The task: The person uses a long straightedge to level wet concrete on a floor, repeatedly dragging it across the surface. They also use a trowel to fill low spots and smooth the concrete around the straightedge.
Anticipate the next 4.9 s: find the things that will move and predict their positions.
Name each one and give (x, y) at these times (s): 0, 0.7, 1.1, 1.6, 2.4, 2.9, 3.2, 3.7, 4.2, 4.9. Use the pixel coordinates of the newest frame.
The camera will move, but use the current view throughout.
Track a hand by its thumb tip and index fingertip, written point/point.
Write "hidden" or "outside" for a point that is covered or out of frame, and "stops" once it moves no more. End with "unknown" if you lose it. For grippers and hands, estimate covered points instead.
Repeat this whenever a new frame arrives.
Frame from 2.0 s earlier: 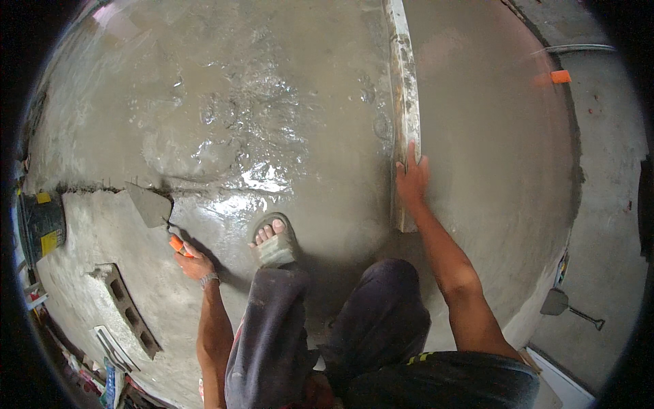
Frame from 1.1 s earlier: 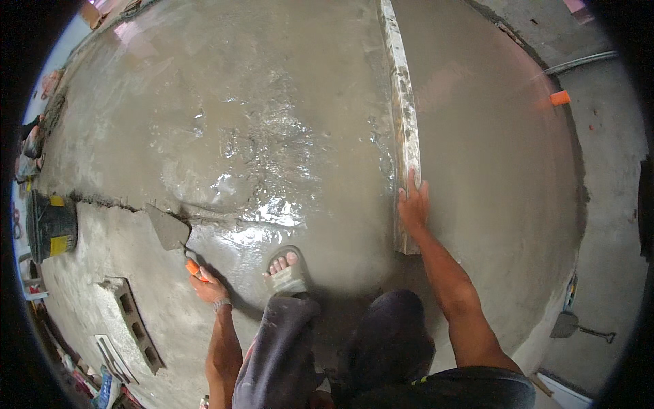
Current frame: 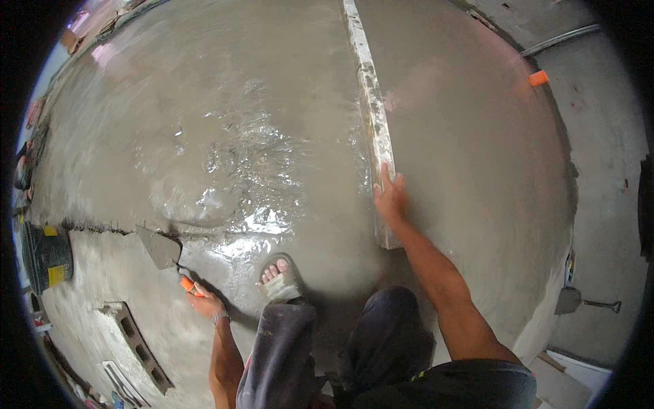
long metal straightedge: (373, 102) (369, 103) (366, 105) (365, 107) (361, 109) (358, 110) (356, 102) (360, 103) (360, 110) (362, 111)
orange-handled trowel: (167, 255) (166, 253) (168, 254) (168, 253) (168, 253) (166, 247) (158, 192) (195, 166) (219, 163) (327, 110)
left hand: (196, 282)/(191, 288) (196, 282)/(191, 288) (197, 282)/(194, 290) (198, 282)/(194, 289) (198, 282)/(193, 289) (192, 277)/(185, 282) (168, 226)/(158, 231) (201, 201)/(189, 202) (216, 195)/(207, 203) (327, 155)/(315, 145)
right hand: (378, 189)/(388, 162) (375, 190)/(383, 163) (373, 194)/(381, 167) (371, 193)/(379, 166) (365, 190)/(375, 163) (367, 194)/(375, 166) stops

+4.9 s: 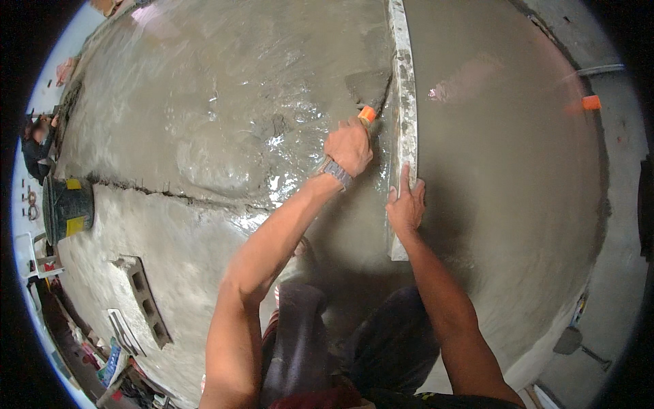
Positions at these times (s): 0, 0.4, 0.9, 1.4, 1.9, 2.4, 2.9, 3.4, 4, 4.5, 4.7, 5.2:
orange-handled trowel: (369, 94) (356, 95) (233, 103) (247, 115) (270, 117) (345, 140) (365, 172) (365, 183) (218, 152) (229, 169) (235, 168) (259, 143)
left hand: (363, 143)/(351, 130) (356, 149)/(348, 137) (237, 138)/(226, 142) (256, 145)/(245, 144) (256, 147)/(253, 153) (330, 188)/(319, 180) (357, 233)/(350, 216) (344, 241)/(337, 217) (222, 194)/(213, 190) (239, 211)/(229, 203) (246, 210)/(237, 201) (245, 185)/(247, 182)

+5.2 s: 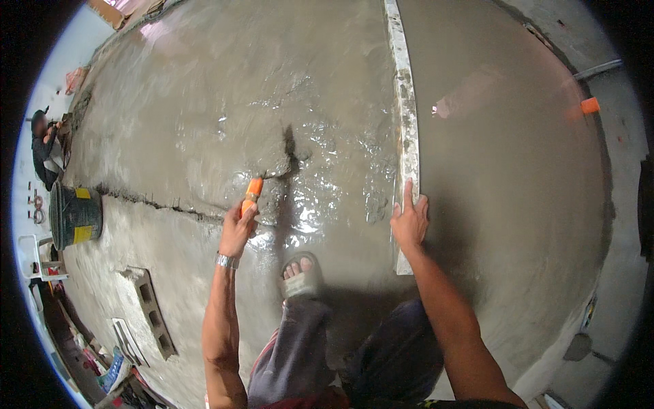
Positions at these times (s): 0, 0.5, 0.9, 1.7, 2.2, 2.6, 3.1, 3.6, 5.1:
long metal straightedge: (407, 112) (407, 115) (405, 104) (406, 82) (411, 79) (416, 86) (418, 98) stops
orange-handled trowel: (268, 164) (373, 34) (282, 38) (192, 86) (203, 56) (239, 30) (338, 1) (264, 5) (244, 12)
left hand: (255, 204)/(256, 201) (366, 54)/(359, 59) (272, 68)/(273, 76) (190, 102)/(190, 106) (206, 64)/(204, 69) (234, 38)/(234, 43) (336, 6)/(331, 12) (264, 14)/(262, 20) (252, 13)/(247, 25)
right hand: (398, 208)/(411, 180) (396, 214)/(410, 186) (396, 209)/(411, 180) (405, 216)/(417, 191) (406, 220)/(424, 203) (408, 230)/(424, 209) (404, 236)/(421, 216) stops

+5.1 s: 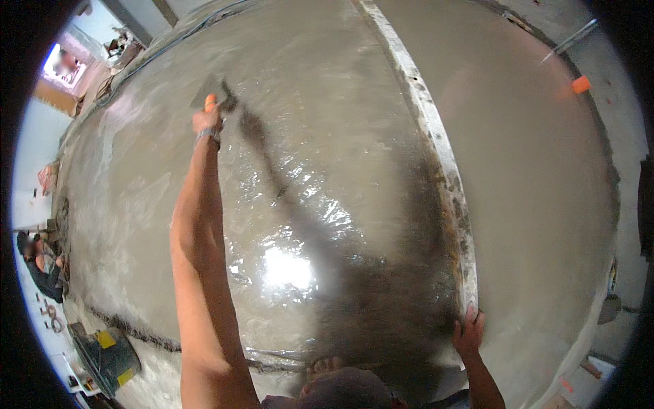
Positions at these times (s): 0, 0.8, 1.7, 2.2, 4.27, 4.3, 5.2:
orange-handled trowel: (208, 95) (230, 113) (296, 56) (275, 64) (314, 27) (317, 26) (209, 188)
left hand: (220, 95)/(219, 113) (222, 129)/(224, 130) (245, 68)/(254, 68) (254, 80)/(256, 88) (298, 21)/(303, 24) (299, 22)/(303, 27) (209, 216)/(210, 209)

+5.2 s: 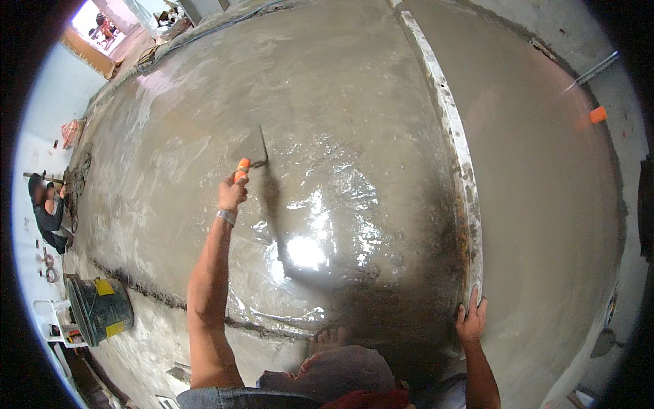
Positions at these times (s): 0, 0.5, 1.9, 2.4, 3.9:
long metal straightedge: (462, 164) (462, 158) (463, 174) (471, 225) (471, 217)
orange-handled trowel: (250, 151) (286, 133) (325, 93) (278, 226) (216, 226)
left hand: (245, 175)/(246, 171) (276, 166)/(276, 160) (290, 122)/(292, 118) (251, 275)/(251, 261) (221, 255)/(214, 249)

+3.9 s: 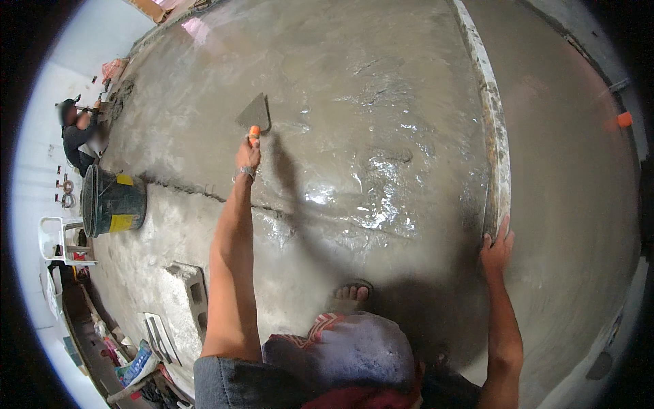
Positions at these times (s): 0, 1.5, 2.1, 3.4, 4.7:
long metal straightedge: (495, 128) (495, 144) (496, 136) (491, 116) (492, 122)
orange-handled trowel: (255, 117) (448, 172) (424, 159) (221, 241) (222, 242)
left hand: (253, 143)/(247, 141) (412, 207)/(412, 185) (386, 208)/(384, 183) (246, 270)/(241, 276) (247, 265)/(238, 271)
right hand: (487, 236)/(507, 216) (483, 235)/(504, 214) (481, 234)/(503, 212) (488, 206)/(506, 185) (486, 203)/(503, 181)

